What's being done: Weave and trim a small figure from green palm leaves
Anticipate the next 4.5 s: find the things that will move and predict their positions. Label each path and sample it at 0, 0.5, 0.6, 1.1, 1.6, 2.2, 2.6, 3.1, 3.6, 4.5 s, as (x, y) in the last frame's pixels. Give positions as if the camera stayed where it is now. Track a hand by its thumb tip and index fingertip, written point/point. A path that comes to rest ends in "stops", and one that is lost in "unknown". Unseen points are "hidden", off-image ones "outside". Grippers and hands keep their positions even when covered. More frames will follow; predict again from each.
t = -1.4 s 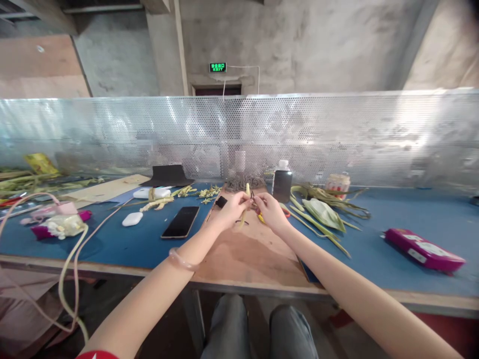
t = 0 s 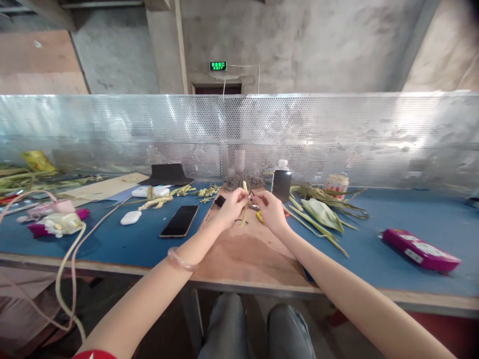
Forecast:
left hand: (253, 197)/(250, 199) (249, 196)/(249, 196) (250, 197)/(250, 197) (251, 196)/(250, 196) (250, 198)/(249, 197) (249, 198)/(249, 197) (250, 197)/(250, 195) (255, 204)/(255, 196) (252, 203)/(253, 200) (253, 200)/(248, 188)

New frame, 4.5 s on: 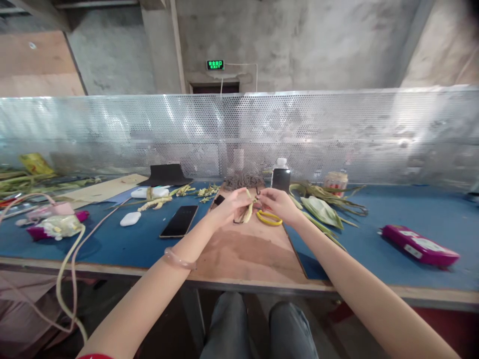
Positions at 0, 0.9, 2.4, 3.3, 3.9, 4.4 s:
left hand: (252, 199)/(247, 187) (257, 207)/(254, 197) (251, 196)/(246, 178) (260, 208)/(259, 201) (258, 205)/(252, 203) (258, 207)/(252, 199)

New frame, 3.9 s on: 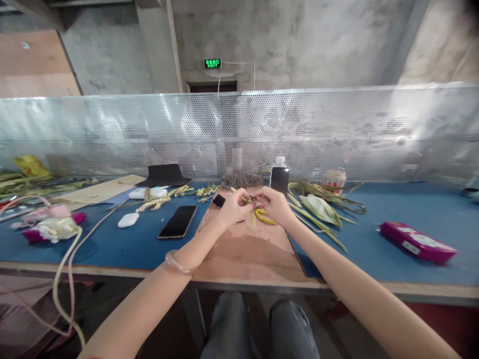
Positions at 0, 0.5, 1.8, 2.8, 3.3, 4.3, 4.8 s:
left hand: (256, 204)/(250, 202) (257, 206)/(251, 199) (247, 195)/(246, 198) stops

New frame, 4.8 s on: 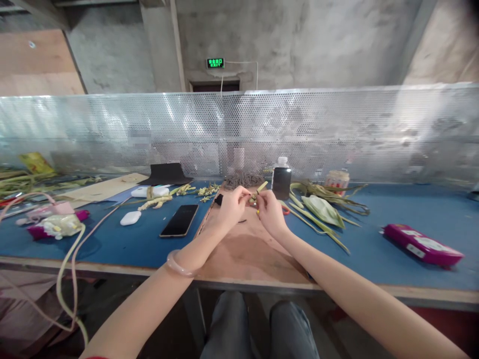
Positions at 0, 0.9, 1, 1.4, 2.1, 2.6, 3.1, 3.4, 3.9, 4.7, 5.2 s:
left hand: (249, 196)/(251, 197) (252, 193)/(249, 193) (252, 193)/(249, 194) (253, 196)/(256, 195) (258, 200)/(260, 199) (252, 198)/(255, 196) stops

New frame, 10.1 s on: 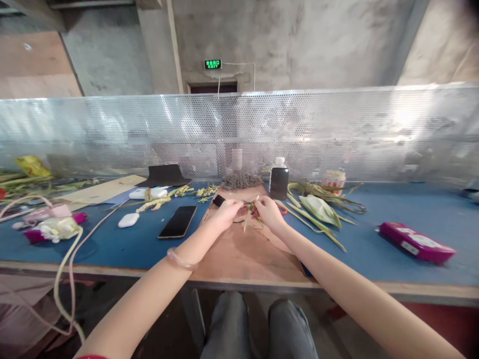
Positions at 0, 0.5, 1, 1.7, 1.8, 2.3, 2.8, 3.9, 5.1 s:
woven palm leaf figure: (249, 207) (252, 206) (251, 202) (251, 199) (253, 198) (249, 196) stops
left hand: (246, 203)/(245, 205) (247, 201)/(244, 204) (244, 200)/(243, 199) (249, 193)/(250, 199) (251, 195)/(250, 194) (249, 196)/(250, 191) (247, 196)/(250, 189) (247, 197)/(249, 191) (245, 191)/(244, 195)
right hand: (254, 202)/(254, 206) (255, 201)/(256, 206) (257, 196)/(256, 201) (255, 192)/(257, 199) (257, 191)/(258, 197) (264, 187)/(261, 192) (251, 198)/(250, 201) (251, 202)/(247, 202) (252, 201)/(251, 204)

